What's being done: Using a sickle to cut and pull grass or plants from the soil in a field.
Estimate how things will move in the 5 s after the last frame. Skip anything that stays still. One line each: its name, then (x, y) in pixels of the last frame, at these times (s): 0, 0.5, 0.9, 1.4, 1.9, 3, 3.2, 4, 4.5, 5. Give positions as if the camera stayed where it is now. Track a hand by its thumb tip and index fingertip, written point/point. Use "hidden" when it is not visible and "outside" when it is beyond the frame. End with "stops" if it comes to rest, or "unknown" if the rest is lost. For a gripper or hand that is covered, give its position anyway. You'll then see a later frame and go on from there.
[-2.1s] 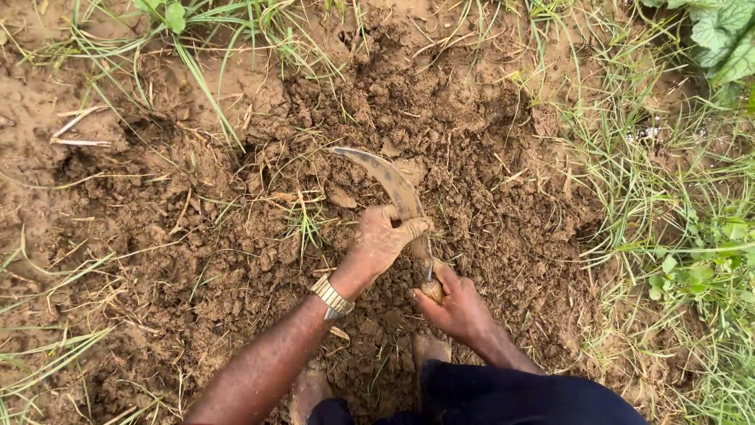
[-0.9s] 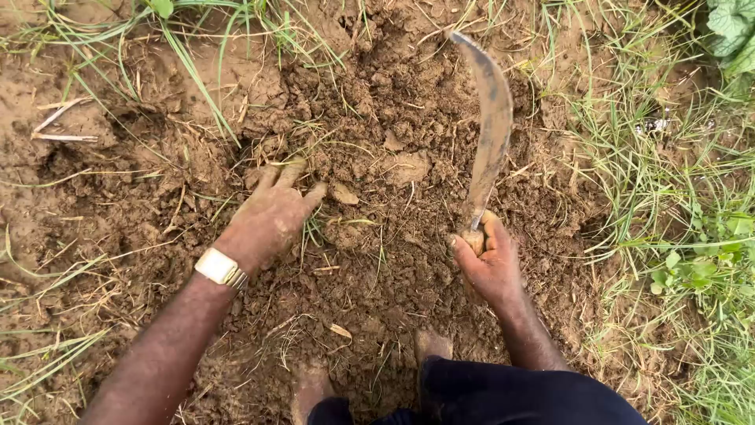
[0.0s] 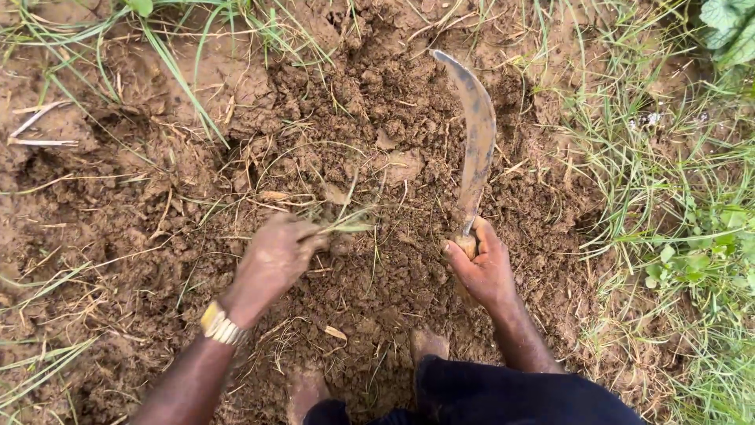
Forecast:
curved sickle with wooden handle: (475, 177) (466, 181) (461, 184) (365, 174) (295, 132) (263, 162) (255, 140) (125, 80) (185, 148) (199, 179)
small tuft of grass: (340, 224) (323, 194) (200, 234) (95, 342) stops
large bunch of grass and leafy weeds: hidden hidden hidden hidden hidden (39, 70) outside outside (66, 1) outside
left hand: (323, 238)/(320, 238) (295, 209)/(295, 195) (185, 276)/(164, 261) (108, 171)/(117, 155) (26, 61)/(15, 47) (27, 84)/(42, 91) outside outside (57, 5)/outside outside
right hand: (448, 246)/(460, 218) (444, 246)/(456, 218) (440, 245)/(453, 216) (385, 248)/(385, 211) (343, 209)/(343, 181) (254, 250)/(266, 219) (255, 235)/(265, 199) (128, 153)/(158, 143) (186, 224)/(206, 204) (209, 254)/(224, 229)

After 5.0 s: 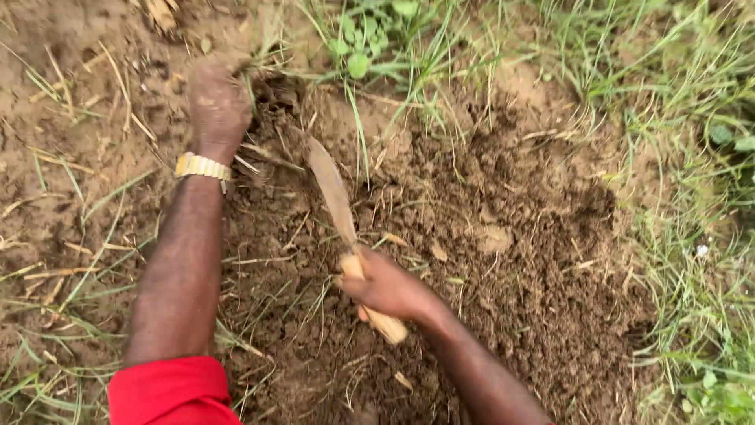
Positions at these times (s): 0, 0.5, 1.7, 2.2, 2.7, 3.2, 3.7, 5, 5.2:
curved sickle with wooden handle: (341, 215) (392, 205) (400, 185) (383, 135) (413, 219) (419, 175) (397, 147) (450, 239) (471, 227)
large bunch of grass and leafy weeds: (257, 61) (232, 56) (319, 67) (337, 60) (384, 153) (385, 73) (387, 66) (433, 128) (405, 167)
left hand: (231, 78)/(250, 63) (239, 61)/(239, 44) (317, 62)/(318, 60) (323, 62)/(331, 60) (368, 151)/(365, 146) (365, 77)/(362, 78) (360, 68)/(360, 68) (419, 141)/(414, 145) (390, 169)/(393, 174)
right hand: (339, 278)/(345, 259) (376, 254)/(385, 239) (384, 227)/(395, 214) (380, 192)/(391, 174) (395, 268)/(417, 246) (402, 221)/(410, 208) (385, 200)/(389, 196) (434, 282)/(440, 270) (449, 269)/(449, 264)

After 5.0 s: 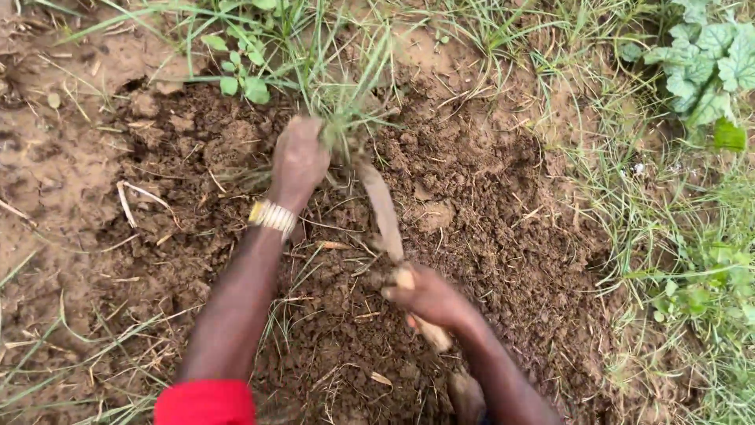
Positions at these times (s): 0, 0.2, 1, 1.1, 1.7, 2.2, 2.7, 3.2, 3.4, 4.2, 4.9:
curved sickle with wooden handle: (388, 230) (406, 212) (343, 160) (352, 192) (386, 168) (348, 130) (376, 172) (373, 150) (367, 131) (378, 181) (330, 105)
large bunch of grass and leafy weeds: (340, 118) (313, 173) (319, 71) (316, 74) (295, 52) (315, 39) (291, 82) (251, 58) (291, 32) (354, 98) (235, 12)
left hand: (329, 135)/(325, 141) (297, 180)/(302, 184) (299, 88)/(303, 88) (301, 101)/(303, 97) (306, 84)/(290, 78) (294, 47)/(296, 48) (273, 110)/(261, 89) (252, 78)/(245, 65) (278, 46)/(277, 35) (312, 98)/(322, 100) (222, 8)/(205, 7)
right hand: (382, 280)/(387, 264) (394, 263)/(395, 255) (342, 221)/(345, 210) (352, 253)/(352, 226) (371, 210)/(375, 202) (338, 188)/(345, 174) (360, 230)/(368, 219) (362, 203)/(368, 185) (355, 178)/(363, 172) (375, 237)/(375, 223) (318, 158)/(337, 138)

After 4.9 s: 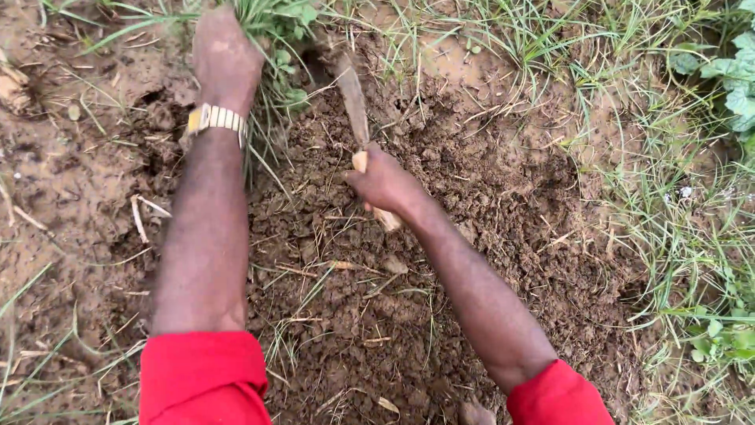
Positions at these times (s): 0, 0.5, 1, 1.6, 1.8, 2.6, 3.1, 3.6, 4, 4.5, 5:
curved sickle with wooden handle: (357, 122) (328, 102) (400, 159) (358, 128) (355, 125) (393, 186) (351, 156) (354, 169) (333, 167) (360, 176) (297, 145)
large bunch of grass and leafy weeds: (269, 29) (286, 15) (270, 26) (179, 52) (309, 42) (227, 97) (225, 46) (269, 44) (253, 54) (130, 99) (229, 50)
left hand: (257, 26)/(241, 26) (262, 3)/(270, 22) (262, 45)/(244, 21) (147, 66)/(152, 54) (273, 35)/(273, 32) (216, 113)/(200, 83) (198, 61)/(196, 44) (253, 48)/(248, 52) (221, 67)/(225, 67) (85, 108)/(79, 85) (206, 61)/(192, 68)
right hand: (342, 175)/(363, 155) (331, 167)/(341, 156) (384, 209)/(393, 187) (347, 183)/(373, 150) (347, 173)/(366, 143) (381, 246)/(387, 226) (341, 208)/(362, 187) (343, 226)/(356, 209) (333, 230)/(342, 202) (360, 235)/(369, 212) (298, 204)/(311, 175)

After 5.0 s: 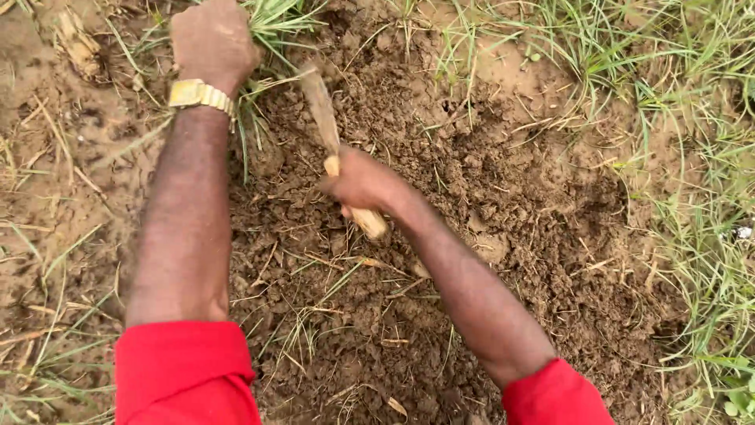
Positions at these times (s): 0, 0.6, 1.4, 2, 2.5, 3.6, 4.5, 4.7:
curved sickle with wooden handle: (327, 128) (391, 200) (284, 83) (382, 138) (333, 78) (395, 169) (526, 193) (532, 188)
large bunch of grass and leafy weeds: (269, 26) (96, 113) outside (224, 24) outside (250, 16) (113, 304) (79, 374)
left hand: (245, 36)/(231, 41) (122, 99)/(120, 88) outside (197, 27)/(208, 5) outside (226, 15)/outside unknown
right hand: (322, 188)/(337, 160) (389, 260)/(399, 230) (278, 151)/(288, 151) (367, 199)/(384, 172) (328, 133)/(340, 123) (398, 225)/(413, 201) (572, 239)/(581, 219) (581, 237)/(587, 209)

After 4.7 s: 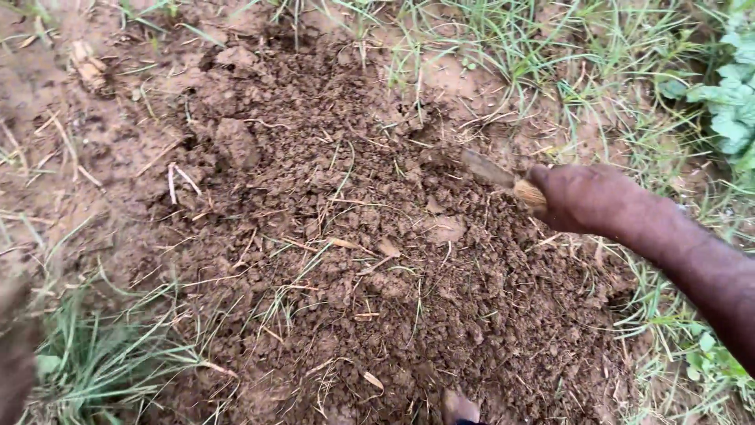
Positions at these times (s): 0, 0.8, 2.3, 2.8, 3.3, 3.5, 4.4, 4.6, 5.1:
curved sickle with wooden handle: (495, 175) (488, 130) (466, 123) (448, 112) (445, 129) (463, 143) (501, 280) (530, 289) (516, 251)
few loose grass blades: hidden (275, 163) (242, 157) hidden hidden hidden hidden hidden hidden
left hand: (66, 314)/(75, 277) (298, 127)/(285, 80) (207, 155)/(214, 154) unknown
right hand: (539, 211)/(543, 189) (537, 156)/(562, 135) (506, 131)/(509, 130) (479, 152)/(472, 140) (461, 163)/(457, 143) (476, 180)/(481, 172) (542, 330)/(525, 317) (545, 338)/(540, 321) (521, 301)/(513, 290)

